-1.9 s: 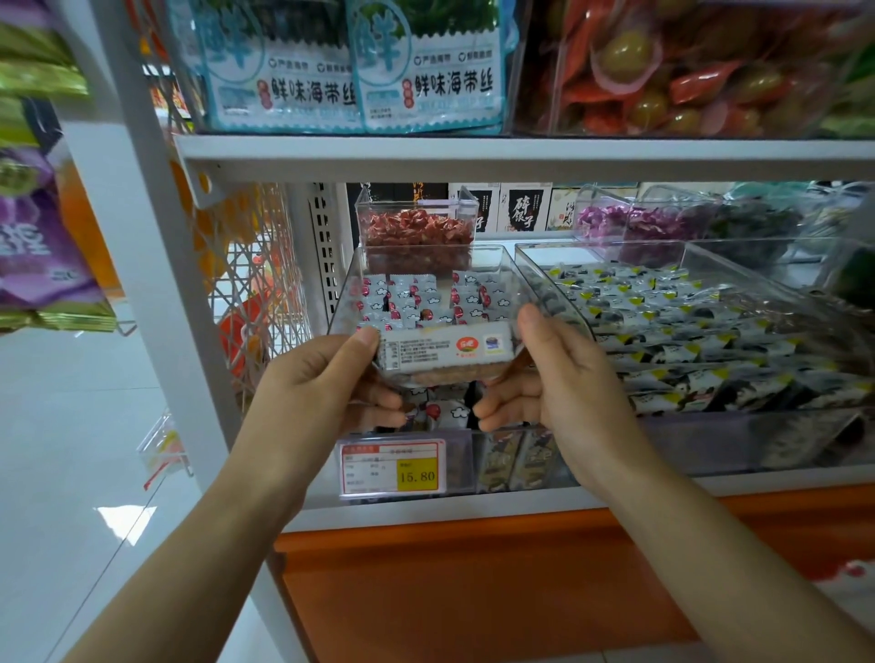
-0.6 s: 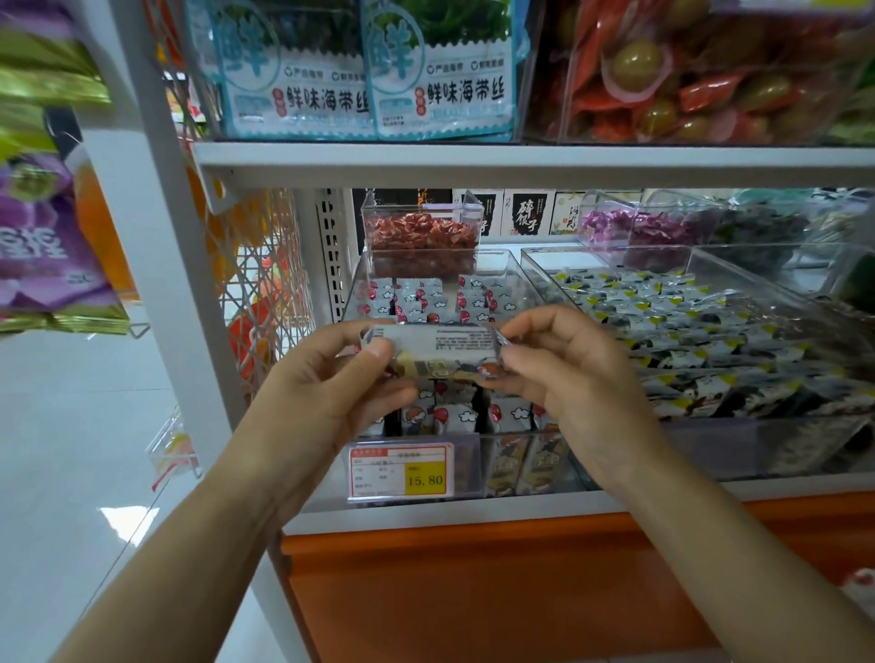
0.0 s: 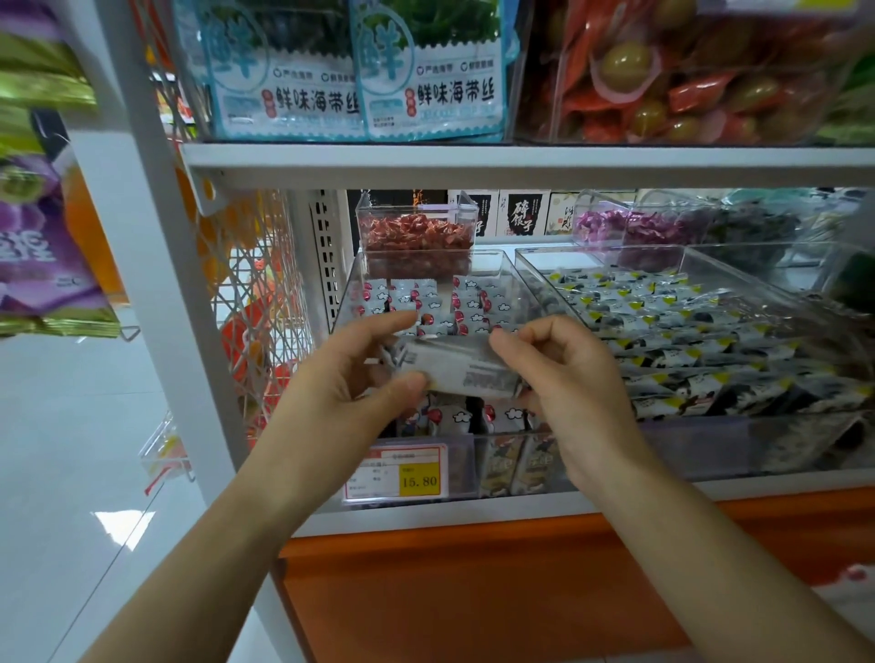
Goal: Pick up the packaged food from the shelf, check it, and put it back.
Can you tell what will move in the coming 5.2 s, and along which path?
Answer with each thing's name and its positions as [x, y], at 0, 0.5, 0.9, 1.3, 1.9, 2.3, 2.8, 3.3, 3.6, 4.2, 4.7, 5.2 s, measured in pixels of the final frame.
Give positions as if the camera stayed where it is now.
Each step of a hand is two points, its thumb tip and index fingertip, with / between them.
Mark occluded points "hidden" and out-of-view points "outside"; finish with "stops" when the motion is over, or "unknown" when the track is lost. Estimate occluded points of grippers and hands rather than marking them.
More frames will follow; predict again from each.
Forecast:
small white and yellow snack packet: [454, 366] [488, 336] [489, 335] [437, 339] [402, 372] [392, 381] hidden hidden hidden hidden hidden hidden
small white and yellow snack packet: hidden hidden hidden hidden hidden hidden [399, 348] [457, 311] [464, 342] [461, 335] [463, 359] [474, 368]
left hand: [425, 381]/[428, 310] [414, 367]/[408, 327] [432, 391]/[427, 372] [390, 403]/[394, 400] [397, 419]/[389, 384] [382, 409]/[369, 377] [361, 380]/[364, 352] [376, 336]/[367, 286] [400, 333]/[411, 339] [387, 324]/[412, 343] [410, 363]/[417, 323] [406, 365]/[429, 344]
right hand: [491, 333]/[501, 349] [522, 314]/[526, 304] [518, 314]/[525, 304] [440, 308]/[445, 293] [382, 368]/[394, 348] [405, 339]/[390, 353] [385, 335]/[391, 335] [517, 274]/[519, 283] [528, 317]/[522, 329] [532, 324]/[535, 317] [502, 334]/[493, 331] [518, 321]/[520, 365]

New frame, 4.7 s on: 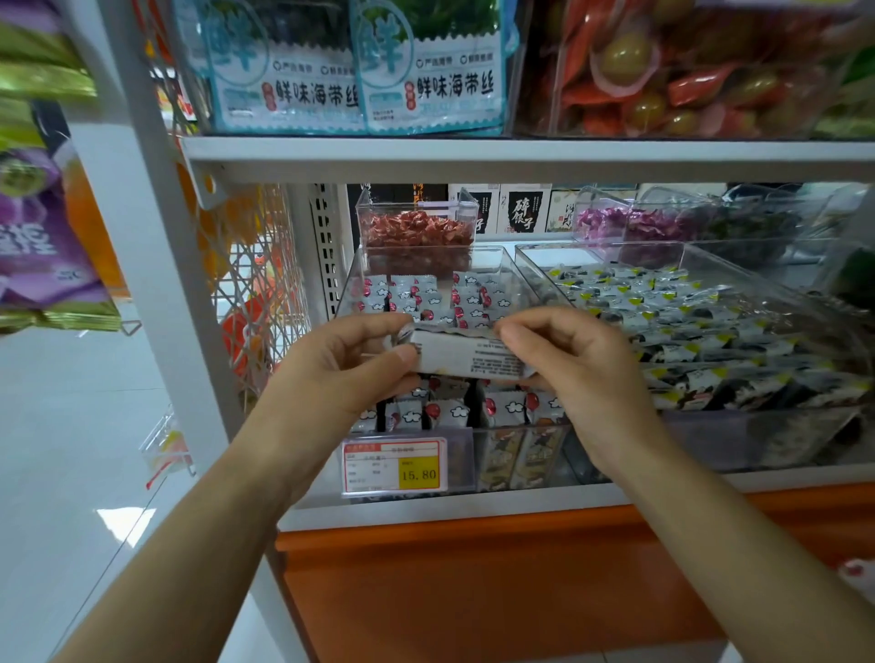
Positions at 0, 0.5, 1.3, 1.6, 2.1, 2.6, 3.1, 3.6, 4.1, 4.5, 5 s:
small white and yellow snack packet: [462, 353] [473, 362] [468, 369] [447, 368] [449, 317] [448, 316] [426, 332] hidden hidden hidden hidden
small white and yellow snack packet: hidden hidden hidden hidden hidden hidden hidden hidden [409, 307] [468, 309] [467, 339]
left hand: [409, 356]/[416, 317] [405, 359]/[428, 338] [420, 352]/[426, 327] [392, 336]/[415, 334] [377, 294]/[403, 302] [407, 373]/[418, 374] [395, 377]/[409, 381] [391, 373]/[398, 359] [375, 360]/[388, 351] [383, 328]/[384, 281] [402, 343]/[402, 341]
right hand: [501, 328]/[492, 325] [517, 315]/[518, 359] [498, 335]/[498, 362] [498, 363]/[479, 347] [481, 335]/[487, 285] [464, 292]/[473, 277] [403, 327]/[409, 305] [412, 291]/[400, 293] [409, 279]/[416, 284] [533, 280]/[535, 288] [530, 328]/[534, 342]

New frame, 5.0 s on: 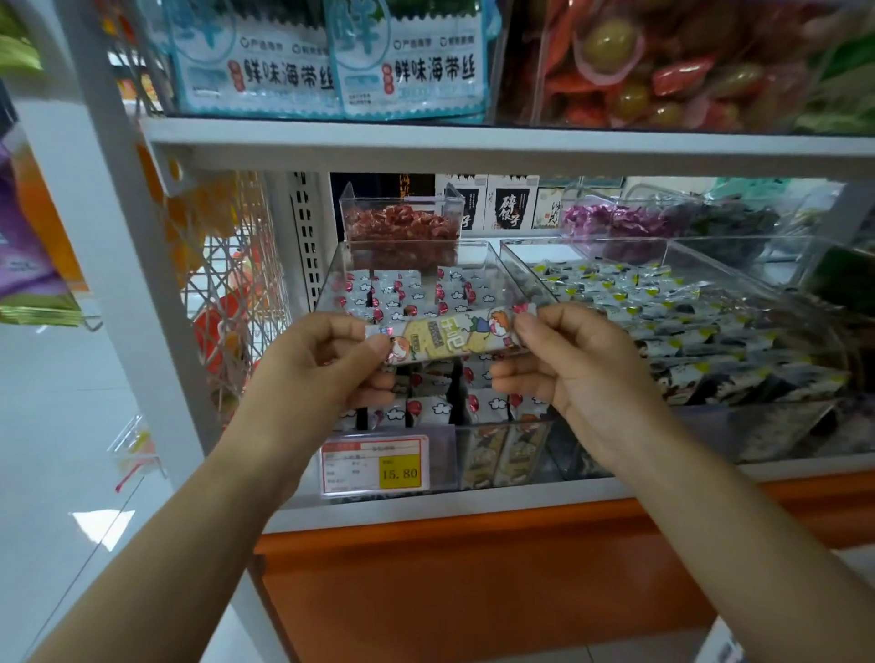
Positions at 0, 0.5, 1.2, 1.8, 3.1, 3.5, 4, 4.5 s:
small white and yellow snack packet: [448, 334] [442, 341] [446, 362] [477, 288] hidden hidden hidden hidden
small white and yellow snack packet: hidden hidden hidden hidden hidden [404, 267] [454, 329] [454, 336]
left hand: [382, 339]/[382, 336] [384, 334]/[378, 331] [405, 338]/[390, 352] [366, 302]/[365, 276] [375, 357]/[377, 324] [349, 329]/[358, 306] [382, 316]/[402, 317] [383, 334]/[389, 329]
right hand: [513, 322]/[517, 337] [496, 329]/[494, 324] [481, 328]/[486, 347] [495, 285]/[506, 268] [384, 302]/[384, 303] [439, 238]/[436, 244] [519, 314]/[519, 325] [523, 314]/[516, 337]

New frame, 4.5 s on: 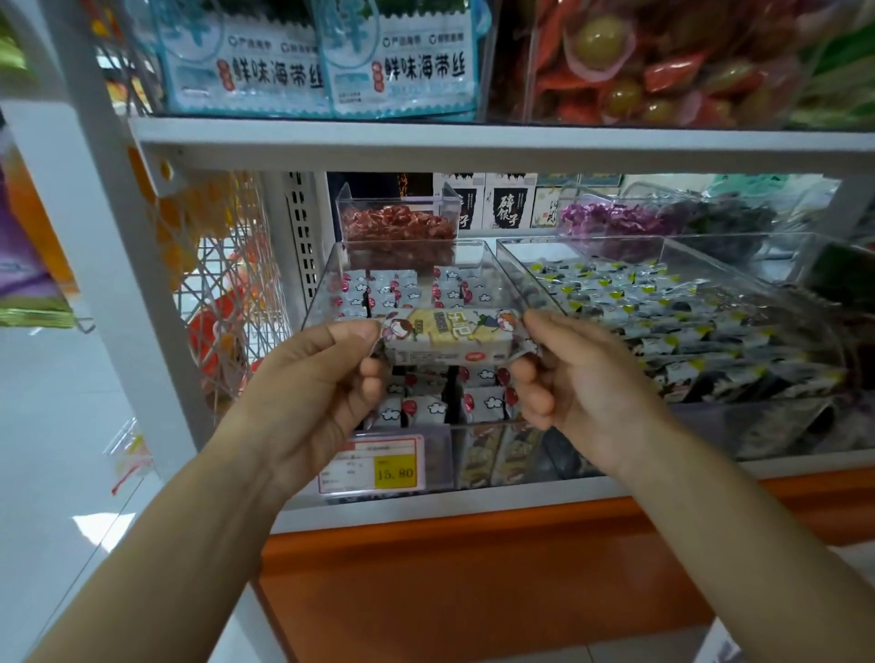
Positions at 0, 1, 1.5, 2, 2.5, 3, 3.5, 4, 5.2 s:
small white and yellow snack packet: [448, 335] [460, 360] [444, 371] [431, 337] [406, 268] [379, 299] hidden hidden hidden
small white and yellow snack packet: hidden hidden hidden hidden hidden hidden hidden [424, 279] [442, 344]
left hand: [377, 333]/[383, 328] [409, 351]/[422, 323] [401, 334]/[412, 361] [390, 327]/[372, 293] [376, 356]/[348, 295] [381, 358]/[349, 301] [380, 360]/[351, 306] [364, 337]/[352, 289] [369, 323]/[387, 324]
right hand: [517, 313]/[510, 336] [493, 330]/[493, 354] [481, 334]/[478, 358] [459, 353]/[464, 299] [399, 253]/[408, 233] [379, 277]/[367, 282] [377, 290]/[377, 290] [469, 245]/[470, 249] [505, 340]/[501, 310]

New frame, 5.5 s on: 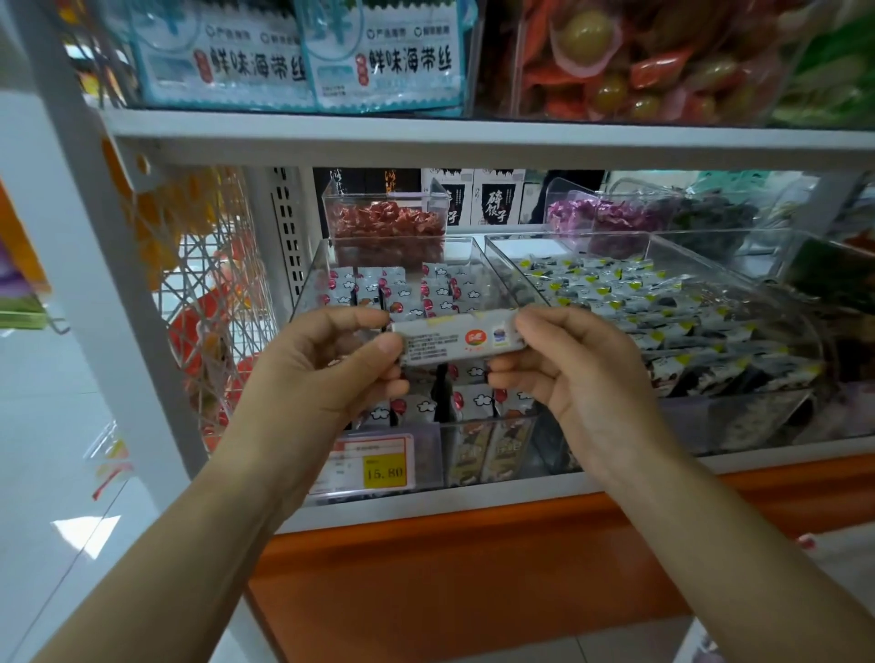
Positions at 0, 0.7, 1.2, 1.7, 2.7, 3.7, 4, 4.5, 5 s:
small white and yellow snack packet: [455, 338] [447, 337] [437, 344] [469, 366] [396, 251] hidden hidden hidden hidden
small white and yellow snack packet: hidden hidden hidden hidden hidden hidden [373, 251] [448, 336] [448, 337]
left hand: [389, 346]/[392, 320] [366, 332]/[375, 325] [370, 322]/[395, 313] [435, 376]/[426, 289] [359, 338]/[327, 271] [366, 342]/[327, 276] [362, 341]/[328, 278] [384, 339]/[371, 293] [368, 330]/[396, 348]
right hand: [515, 320]/[505, 324] [520, 323]/[509, 313] [491, 337]/[480, 295] [490, 332]/[486, 350] [405, 239]/[408, 229] [367, 279]/[372, 274] [377, 212]/[385, 218] [515, 313]/[511, 319] [522, 319]/[511, 327]

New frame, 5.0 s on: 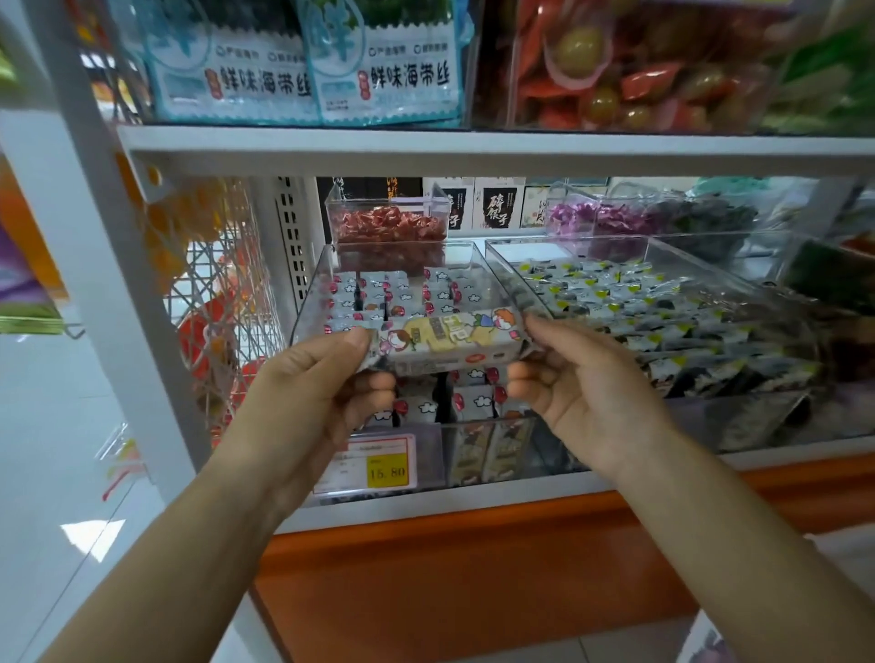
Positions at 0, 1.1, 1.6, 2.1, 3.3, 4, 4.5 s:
small white and yellow snack packet: [448, 340] [455, 332] [444, 338] [450, 348] [515, 274] [506, 288] [399, 247]
left hand: [370, 333]/[398, 351] [375, 333]/[383, 353] [376, 344]/[413, 339] [404, 373]/[408, 305] [407, 305]/[392, 309] [417, 303]/[376, 297] [413, 312]/[375, 301]
right hand: [520, 322]/[510, 330] [531, 317]/[520, 317] [513, 323]/[507, 317] [497, 336]/[483, 320] [523, 271]/[537, 251] [524, 280]/[537, 258] [398, 224]/[416, 219]

